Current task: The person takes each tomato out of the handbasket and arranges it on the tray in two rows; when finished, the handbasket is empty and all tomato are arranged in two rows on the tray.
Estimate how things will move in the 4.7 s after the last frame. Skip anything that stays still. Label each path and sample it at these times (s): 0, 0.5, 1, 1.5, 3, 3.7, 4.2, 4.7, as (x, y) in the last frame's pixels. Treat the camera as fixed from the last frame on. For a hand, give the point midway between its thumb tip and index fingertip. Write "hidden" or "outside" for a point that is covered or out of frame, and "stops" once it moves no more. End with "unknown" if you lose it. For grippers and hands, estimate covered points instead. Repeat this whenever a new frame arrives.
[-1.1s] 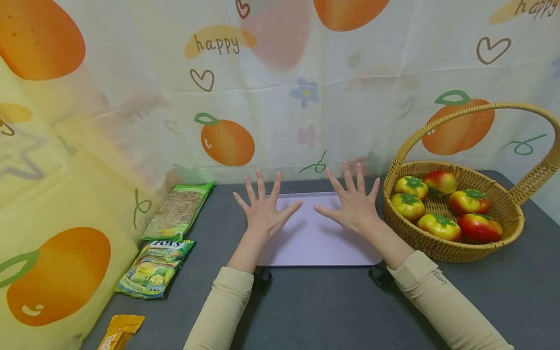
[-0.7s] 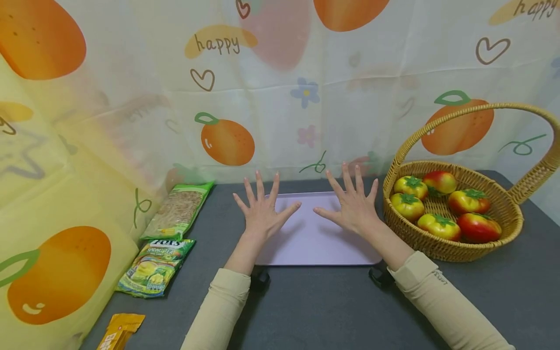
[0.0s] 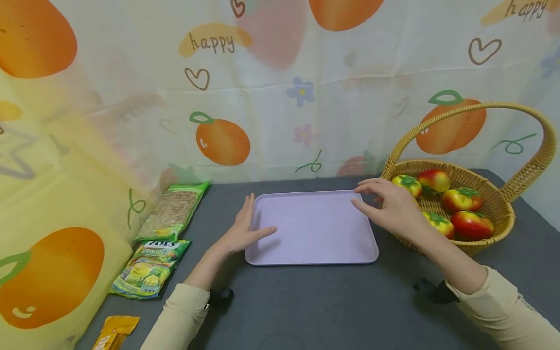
yellow-red tomato: (401, 204) (401, 204) (401, 204) (400, 202) (403, 196) (394, 192) (342, 199) (312, 201)
left hand: (259, 209) (256, 220) (257, 226) unknown
right hand: (348, 196) (393, 193) (388, 199) (387, 203) (393, 197) (383, 194) (333, 199) (303, 202)

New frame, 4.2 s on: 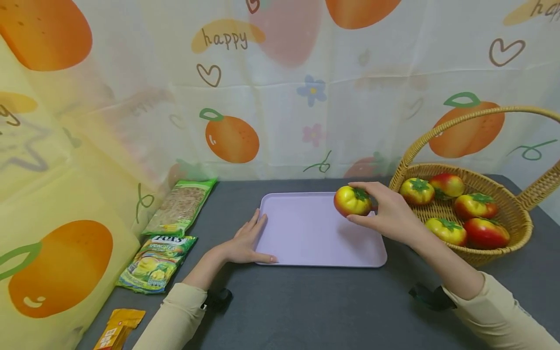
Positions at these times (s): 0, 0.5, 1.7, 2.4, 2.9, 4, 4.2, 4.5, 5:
yellow-red tomato: (353, 201) (321, 202) (285, 201) stops
right hand: (343, 201) (312, 202) (277, 200) (277, 201) (277, 199) (323, 197) (339, 199) (369, 205) (413, 214)

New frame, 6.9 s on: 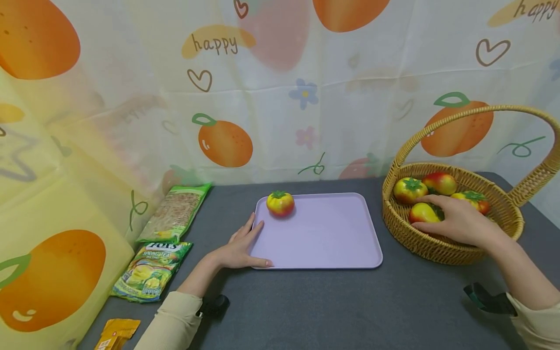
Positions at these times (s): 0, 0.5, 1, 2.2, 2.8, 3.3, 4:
yellow-red tomato: (425, 216) (423, 204) (412, 205) (345, 208) (318, 203) (313, 202) (310, 202)
right hand: (408, 211) (408, 200) (396, 201) (328, 204) (306, 201) (301, 202) (298, 202)

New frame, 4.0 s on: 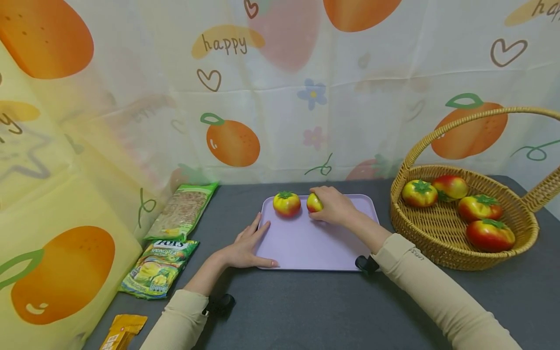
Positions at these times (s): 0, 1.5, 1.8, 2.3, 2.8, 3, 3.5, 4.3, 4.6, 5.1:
yellow-red tomato: (480, 209) (480, 209) (480, 209) (480, 209) (480, 209) (480, 209) (476, 208) (473, 206) (472, 204) (472, 201)
right hand: (305, 202) (336, 197) (354, 200) (399, 206) (444, 209) (453, 206) (460, 201) stops

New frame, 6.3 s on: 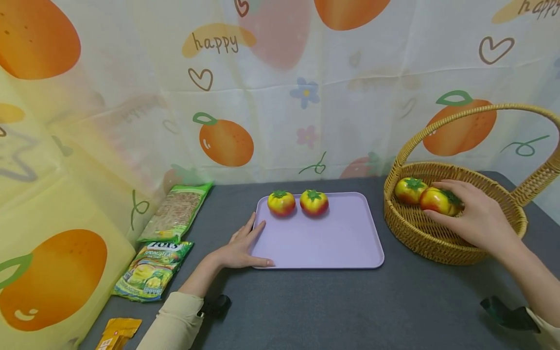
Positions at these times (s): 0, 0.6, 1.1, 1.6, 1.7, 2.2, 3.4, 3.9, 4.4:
yellow-red tomato: (439, 202) (412, 206) (379, 213) (357, 214) (355, 214) (349, 206) (344, 202) stops
right hand: (423, 200) (395, 206) (363, 212) (343, 213) (341, 211) (335, 204) (334, 200) (334, 200) (340, 203)

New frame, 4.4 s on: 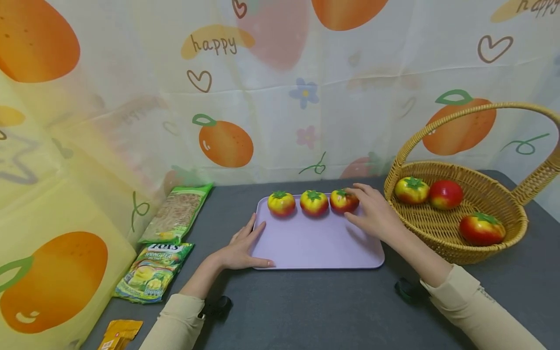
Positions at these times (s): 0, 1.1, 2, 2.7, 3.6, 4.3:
right hand: (340, 203) (399, 197) (402, 188) (399, 189) (401, 189) (411, 196)

